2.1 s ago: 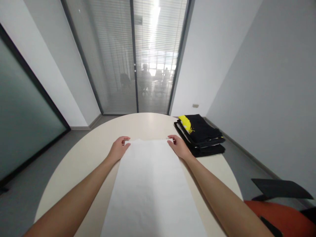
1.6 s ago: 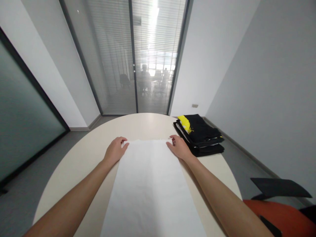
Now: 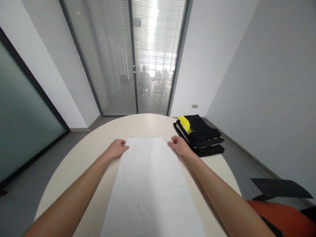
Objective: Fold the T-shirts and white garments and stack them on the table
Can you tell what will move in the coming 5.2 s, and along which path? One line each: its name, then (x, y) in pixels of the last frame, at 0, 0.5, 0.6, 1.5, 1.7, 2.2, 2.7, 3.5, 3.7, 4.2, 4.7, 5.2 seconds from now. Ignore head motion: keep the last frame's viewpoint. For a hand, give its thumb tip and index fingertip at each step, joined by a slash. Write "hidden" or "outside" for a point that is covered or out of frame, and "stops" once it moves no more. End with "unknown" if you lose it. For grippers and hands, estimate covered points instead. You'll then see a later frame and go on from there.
white T-shirt: (150, 183) (150, 153) (151, 129) (151, 181) (151, 188) (152, 184) stops
left hand: (128, 147)/(126, 149) (132, 122)/(128, 121) (129, 111)/(125, 109) (120, 203)/(125, 201) (133, 146)/(133, 150) (132, 138)/(129, 135) (131, 138)/(129, 133) (132, 139)/(130, 134) (133, 141)/(133, 132) (138, 145)/(138, 136) (136, 145)/(134, 138) (132, 148)/(128, 152)
right hand: (168, 143)/(170, 142) (170, 123)/(173, 121) (177, 113)/(180, 109) (189, 203)/(184, 194) (170, 160)/(172, 162) (172, 139)/(173, 139) (175, 147)/(172, 145) (171, 141)/(171, 137) (171, 140)/(169, 139) (166, 143)/(162, 137) (164, 145)/(165, 139) (169, 142)/(172, 134)

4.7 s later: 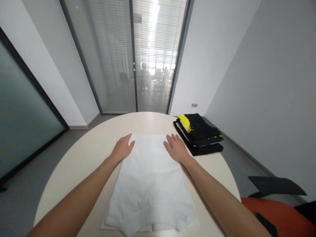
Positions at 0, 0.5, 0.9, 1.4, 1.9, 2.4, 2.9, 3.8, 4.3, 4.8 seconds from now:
white T-shirt: (151, 183) (150, 181) (150, 180) (150, 167) (150, 162) (150, 165) (150, 172) (150, 170) (148, 169) (148, 166)
left hand: (136, 143)/(134, 136) (133, 146)/(128, 149) (132, 144)/(130, 142) (131, 141)/(129, 138) (130, 141)/(132, 137) (120, 152)/(129, 148) (118, 172)/(122, 171) (127, 158)/(128, 156) (149, 179)/(149, 152) (148, 177)/(149, 151)
right hand: (164, 144)/(164, 137) (169, 141)/(172, 132) (168, 144)/(170, 141) (172, 136)/(174, 136) (171, 139)/(174, 139) (179, 153)/(175, 147) (180, 165)/(171, 158) (170, 148)/(168, 145) (149, 173)/(147, 150) (152, 163)/(152, 147)

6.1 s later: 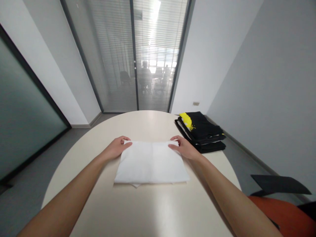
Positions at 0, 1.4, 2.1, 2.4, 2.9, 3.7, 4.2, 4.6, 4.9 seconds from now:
white T-shirt: (152, 163) (147, 160) (151, 152) (152, 149) (154, 155) (151, 160) (149, 165) (148, 159) (150, 155)
left hand: (132, 143)/(130, 142) (134, 160)/(136, 156) (132, 152)/(133, 149) (134, 143)/(130, 142) (130, 138)/(132, 136) (135, 142)/(130, 145) (133, 150)/(130, 147) (134, 159)/(126, 161) (137, 145)/(132, 147)
right hand: (170, 146)/(171, 141) (171, 165)/(164, 161) (170, 154)/(167, 149) (178, 177)/(167, 147) (182, 138)/(180, 128) (161, 154)/(158, 141) (154, 184)/(147, 165) (167, 156)/(158, 154) (166, 147)/(170, 152)

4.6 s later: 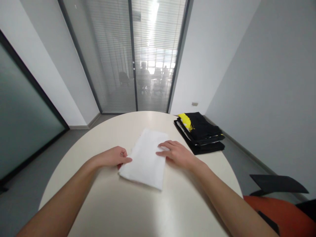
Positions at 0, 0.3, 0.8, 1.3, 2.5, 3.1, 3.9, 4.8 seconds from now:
white T-shirt: (147, 160) (150, 156) (153, 157) (156, 156) (207, 114) (205, 127) stops
left hand: (133, 160)/(125, 162) (136, 147)/(131, 149) (140, 149)/(133, 147) (141, 148)/(135, 139) (198, 124)/(186, 110) (182, 147)/(182, 137) (146, 145)/(144, 137) (148, 147)/(146, 137)
right hand: (166, 158)/(157, 155) (165, 148)/(169, 153) (166, 146)/(168, 152) (166, 146)/(164, 147) (216, 109)/(211, 105) (206, 116)/(207, 113) (163, 133)/(165, 128) (157, 148)/(160, 137)

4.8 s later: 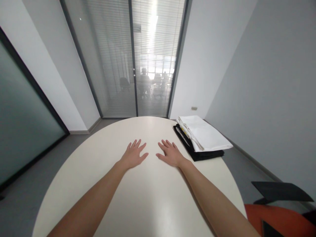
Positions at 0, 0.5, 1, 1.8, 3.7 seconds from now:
right hand: (157, 155)/(159, 143) (157, 155)/(159, 143) (157, 155)/(159, 143) (200, 126)/(200, 127) (162, 134)/(161, 128)

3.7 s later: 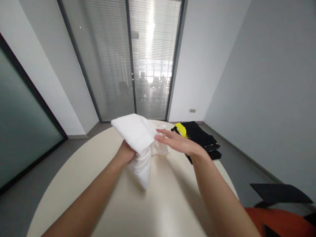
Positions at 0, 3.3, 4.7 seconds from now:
white T-shirt: hidden (68, 167) (110, 202)
black T-shirt with yellow and white print: (195, 135) (195, 135) (167, 153)
right hand: (157, 137)/(157, 132) (166, 138)/(166, 141) (199, 112)/(199, 110)

